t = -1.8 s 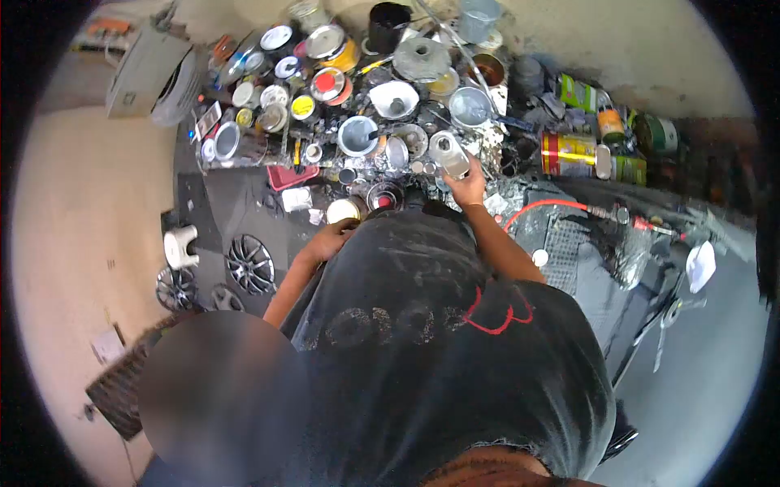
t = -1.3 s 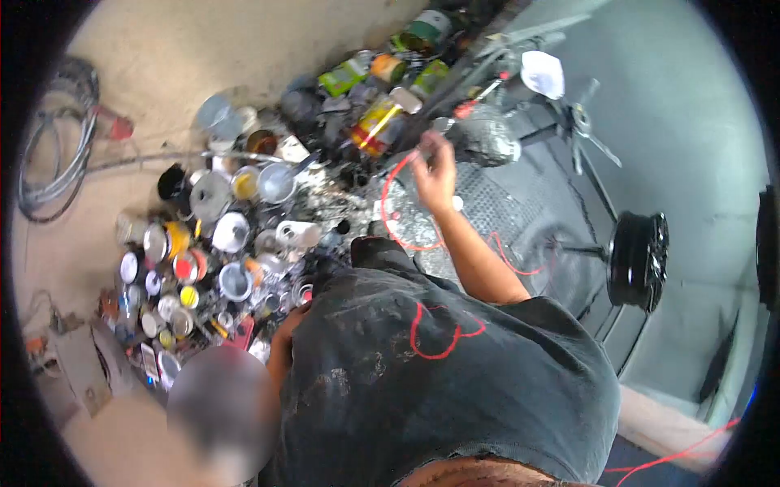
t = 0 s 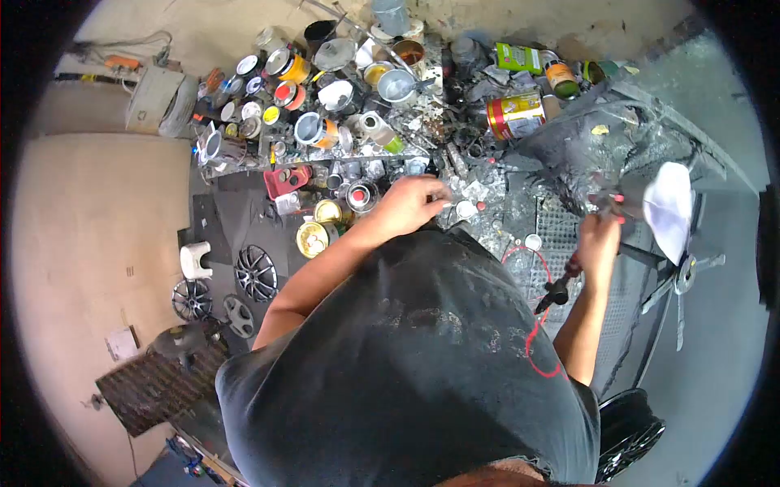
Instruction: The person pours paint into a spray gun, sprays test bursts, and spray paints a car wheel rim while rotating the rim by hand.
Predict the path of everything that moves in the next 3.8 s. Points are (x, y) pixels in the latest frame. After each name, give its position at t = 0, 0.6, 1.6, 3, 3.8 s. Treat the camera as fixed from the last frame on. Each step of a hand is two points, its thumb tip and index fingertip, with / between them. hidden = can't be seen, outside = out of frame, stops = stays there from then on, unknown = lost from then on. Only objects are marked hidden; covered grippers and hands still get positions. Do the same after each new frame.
white paper paint strainer: (668, 209) (454, 154) (353, 99) hidden hidden
spray gun with metal cup: (609, 207) (453, 197) (517, 272) outside outside
red air hose: (534, 258) (513, 277) (443, 290) (539, 451) (589, 467)
left hand: (446, 205)/(445, 199) (418, 171)/(426, 163) (391, 171)/(395, 162) (595, 444)/(594, 443) (634, 455)/(633, 455)
right hand: (593, 217)/(595, 203) (448, 220)/(447, 190) (487, 274)/(489, 274) outside outside

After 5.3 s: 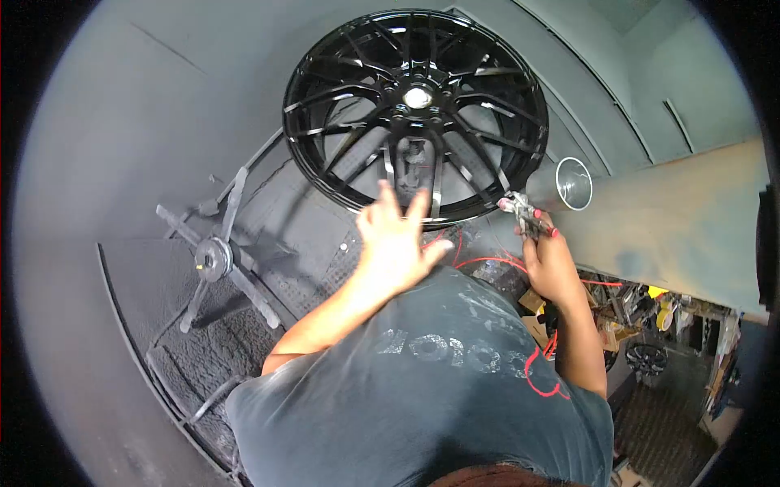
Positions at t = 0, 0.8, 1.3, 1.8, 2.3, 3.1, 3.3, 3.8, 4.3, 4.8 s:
spray gun with metal cup: (534, 211) (507, 232) (467, 233) (448, 173) (616, 150) (522, 274) (496, 276) (410, 261) (379, 236) (387, 222)
red air hose: (494, 259) (463, 253) (435, 257) (402, 244) (517, 244) (553, 293) (542, 277) (492, 247) (439, 219) (443, 218)
left hand: (439, 241)/(421, 191) (436, 257)/(454, 226) (409, 264)/(422, 228) (346, 236)/(354, 211) (398, 280)/(400, 275) (535, 291)/(517, 251) (518, 284)/(494, 254) (422, 255)/(406, 246) (374, 229)/(354, 225) (400, 238)/(400, 231)
right hand: (531, 235)/(524, 220) (509, 262)/(500, 246) (480, 267)/(466, 243) (455, 213)/(435, 186) (597, 169)/(592, 166) (511, 301)/(507, 284) (491, 306)/(485, 295) (419, 274)/(410, 268) (386, 247)/(380, 238) (389, 237)/(386, 227)

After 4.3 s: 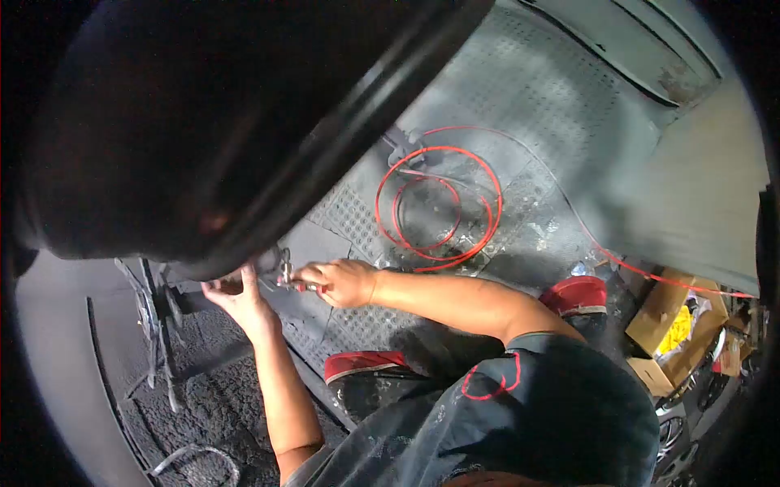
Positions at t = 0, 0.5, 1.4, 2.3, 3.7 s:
spray gun with metal cup: (283, 273) (286, 242) (377, 140) (369, 114) (381, 126)
glossy black wheel rim: (225, 116) (225, 116) (91, 132) (162, 116) (167, 118)
red air hose: (439, 209) (448, 204) (476, 210) (470, 194) (473, 195)
left hand: (244, 264)/(217, 262) (321, 272)/(308, 258) (170, 228)/(150, 229) (208, 319)/(162, 257) (218, 336)/(165, 270)
right hand: (316, 291)/(296, 276) (316, 270)/(302, 250) (380, 165)/(356, 171) (374, 144)/(350, 141) (391, 152)/(366, 139)

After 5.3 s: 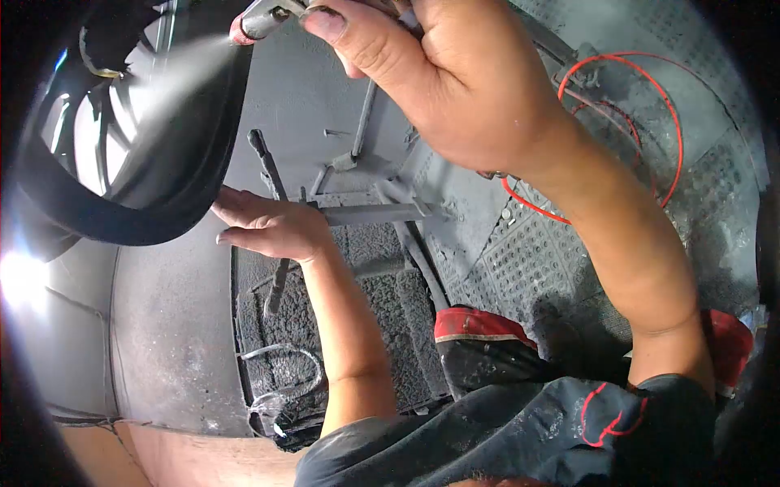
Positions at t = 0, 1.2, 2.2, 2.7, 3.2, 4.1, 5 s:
spray gun with metal cup: (286, 12) (337, 33) (340, 18) (310, 61) (320, 53) (334, 50) (309, 78)
glossy black wheel rim: (134, 119) (142, 115) (130, 111) (113, 126) (121, 120) (125, 119) (125, 129)
red air hose: (619, 131) (624, 120) (641, 117) (640, 112) stops
left hand: (213, 252)/(204, 194) (220, 377)/(174, 249) (255, 436)/(153, 341) (254, 442)/(162, 352) (207, 321)/(179, 224) (211, 328)/(177, 252) (223, 395)/(156, 275)
right hand: (315, 45)/(336, 52) (330, 72)/(340, 66) (329, 54)/(330, 36) (320, 101)/(324, 89) (327, 93)/(332, 83) (341, 89)/(341, 57) (318, 125)/(314, 94)

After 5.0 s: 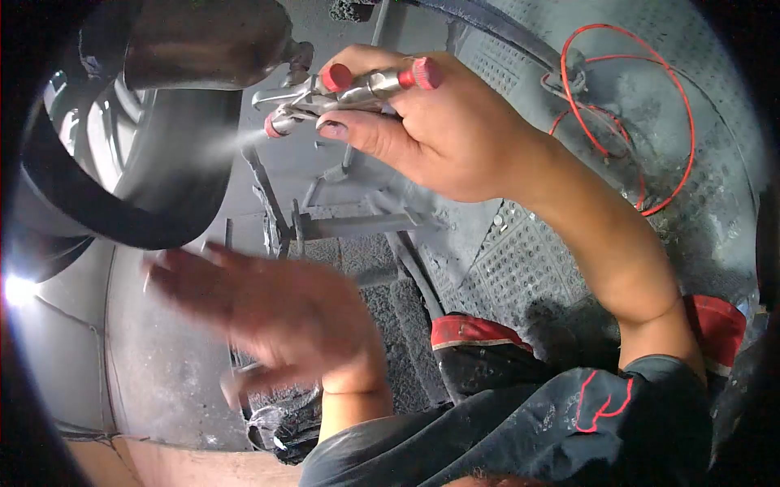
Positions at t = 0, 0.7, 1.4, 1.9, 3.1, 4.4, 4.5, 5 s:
spray gun with metal cup: (317, 90) (337, 67) (332, 54) (341, 44) (341, 60) (310, 16) (311, 12) (333, 21)
glossy black wheel rim: (128, 136) (131, 137) (134, 131) (135, 130) (132, 137) (126, 124) stops
red air hose: (628, 116) (613, 109) (608, 115) (601, 116) (596, 120) (620, 130) (621, 128) (611, 118)
left hand: (232, 407)/(159, 287) (239, 407)/(164, 305) (221, 290)/(187, 233) (212, 307)/(184, 238) (204, 277)/(188, 216) (225, 261)/(206, 204) (226, 245)/(212, 197) (238, 396)/(156, 304)
right hand: (327, 136)/(320, 106) (347, 105)/(346, 74) (336, 92)/(337, 65) (338, 85)/(340, 53) (337, 96)/(340, 65) (329, 41)/(319, 34) (332, 44)/(323, 30) (340, 61)/(341, 58)

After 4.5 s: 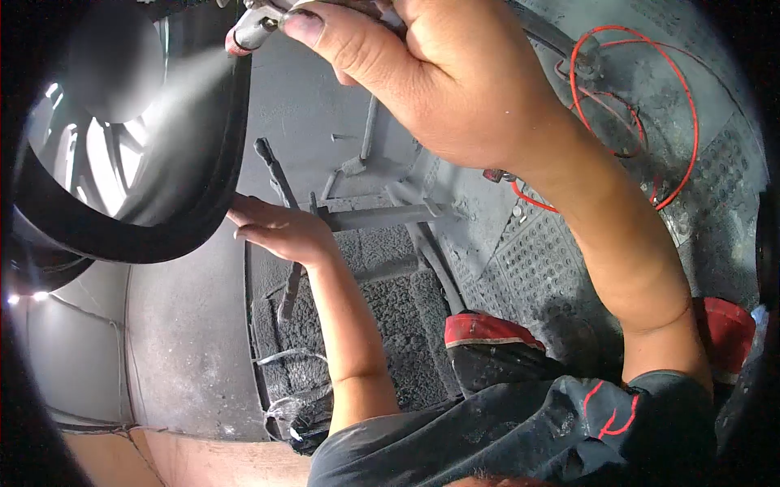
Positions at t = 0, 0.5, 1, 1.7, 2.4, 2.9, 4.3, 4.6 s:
spray gun with metal cup: (278, 16) (302, 21) (272, 11) (314, 14) (317, 44) (289, 33) (282, 43) (289, 33)
glossy black wheel rim: (129, 131) (129, 136) (126, 135) (123, 141) (131, 145) (131, 148) (126, 160) (126, 150)
red air hose: (634, 116) (621, 104) (628, 103) (633, 105) (617, 103) (613, 105) (629, 138) (639, 133)
left hand: (233, 246)/(219, 198) (242, 392)/(163, 306) (218, 282)/(196, 218) (219, 306)/(195, 232) (226, 301)/(194, 235) (229, 414)/(145, 313) (265, 452)/(163, 323) (232, 375)/(168, 270)
right hand: (299, 46)/(297, 31) (311, 62)/(319, 58) (304, 30)/(319, 26) (312, 54)/(317, 23) (309, 91)/(304, 48) (285, 70)/(287, 43) (277, 73)/(298, 53) (285, 70)/(298, 34)

